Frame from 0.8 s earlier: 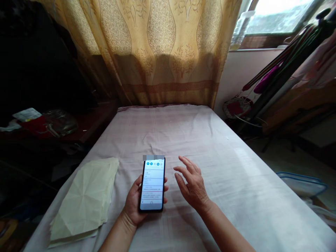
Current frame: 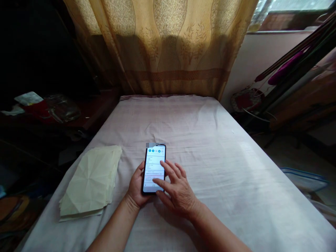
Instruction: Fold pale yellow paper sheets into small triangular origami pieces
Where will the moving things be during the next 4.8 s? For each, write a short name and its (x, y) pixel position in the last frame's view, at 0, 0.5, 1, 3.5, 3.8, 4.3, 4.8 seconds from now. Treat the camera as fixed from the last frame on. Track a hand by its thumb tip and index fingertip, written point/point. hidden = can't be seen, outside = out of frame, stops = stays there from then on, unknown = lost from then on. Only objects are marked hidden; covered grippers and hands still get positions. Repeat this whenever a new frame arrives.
black smartphone: (154, 169) (156, 169) (156, 168) hidden outside outside outside
right hand: (158, 189)/(154, 179) (189, 158)/(189, 149) (159, 191)/(154, 181) (193, 162)/(191, 157) (193, 163)/(191, 157) (154, 174)/(147, 166) (101, 212)/(99, 198)

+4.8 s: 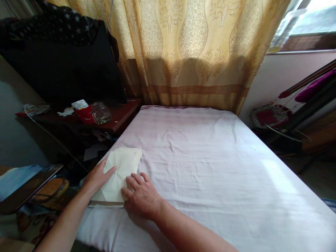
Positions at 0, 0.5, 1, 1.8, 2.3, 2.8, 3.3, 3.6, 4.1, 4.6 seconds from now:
pale yellow paper sheet: (119, 174) (124, 172) (168, 159) (189, 169) (191, 166) (184, 172) (183, 170) (181, 167) (185, 172) (181, 168)
left hand: (114, 166)/(109, 160) (116, 155)/(117, 154) (158, 147)/(157, 146) (182, 196)/(187, 174) (182, 186)/(190, 178) (167, 179)/(173, 182) (160, 176)/(169, 171) (178, 184)/(184, 180) (173, 181)/(179, 180) (175, 181)/(177, 180)
right hand: (123, 205)/(122, 191) (132, 196)/(130, 186) (182, 167)/(190, 151) (208, 181)/(198, 169) (198, 185)/(195, 183) (205, 180)/(197, 173) (208, 187)/(202, 184) (200, 188)/(194, 184) (209, 182)/(200, 176) (199, 174)/(195, 176)

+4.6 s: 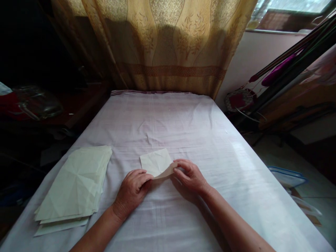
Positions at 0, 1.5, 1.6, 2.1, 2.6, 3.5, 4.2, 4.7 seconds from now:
left hand: (150, 180)/(153, 178) (163, 177)/(167, 168) stops
right hand: (175, 168)/(172, 169) (174, 159)/(175, 163) (174, 159)/(175, 163) (174, 158)/(175, 162) (173, 157)/(174, 161) (173, 157)/(174, 161) (173, 157)/(174, 159) (175, 158)/(175, 158)

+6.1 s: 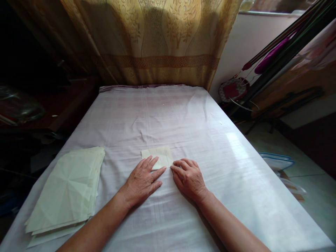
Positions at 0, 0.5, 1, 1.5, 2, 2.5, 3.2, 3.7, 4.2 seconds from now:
left hand: (162, 182)/(165, 169) (152, 186)/(157, 171) (139, 188)/(146, 173) (146, 172)/(150, 168) (145, 157)/(147, 155) (136, 143)/(136, 145) (163, 166)/(165, 154) (149, 167)/(152, 154) (149, 167)/(152, 154)
right hand: (175, 171)/(170, 168) (175, 171)/(170, 168) (175, 170)/(170, 168) (175, 171)/(170, 168) (168, 172)/(163, 168) (169, 173)/(163, 169) (163, 183)/(164, 163) (173, 182)/(176, 164) (166, 185)/(167, 167)

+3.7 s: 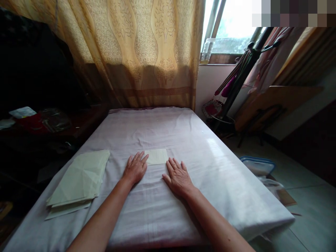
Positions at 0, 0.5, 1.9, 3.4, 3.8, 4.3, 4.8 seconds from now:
left hand: (144, 165)/(147, 156) (144, 165)/(148, 156) (152, 164)/(151, 167) (154, 162)/(154, 160) (155, 164)/(155, 158) (149, 156)/(152, 153) (148, 154)/(147, 152)
right hand: (163, 175)/(166, 162) (157, 176)/(159, 164) (163, 164)/(163, 167) (176, 159)/(169, 151) (167, 160)/(165, 161) (162, 154)/(163, 144) (163, 157)/(163, 148)

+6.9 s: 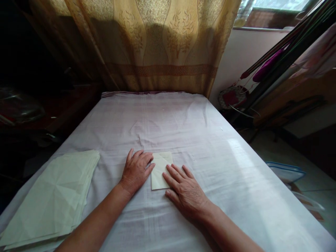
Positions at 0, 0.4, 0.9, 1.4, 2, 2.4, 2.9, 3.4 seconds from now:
left hand: (152, 164)/(153, 159) (148, 166)/(152, 162) (155, 191)/(156, 181) (153, 179)/(155, 177) (148, 178)/(154, 174) (149, 179)/(152, 179) (151, 176)/(154, 162) (161, 191)/(164, 176)
right hand: (165, 191)/(162, 174) (170, 192)/(167, 173) (171, 190)/(167, 173) (170, 184)/(165, 177) (168, 188)/(167, 181) (173, 180)/(169, 182) (169, 172)/(170, 159) (171, 171)/(170, 160)

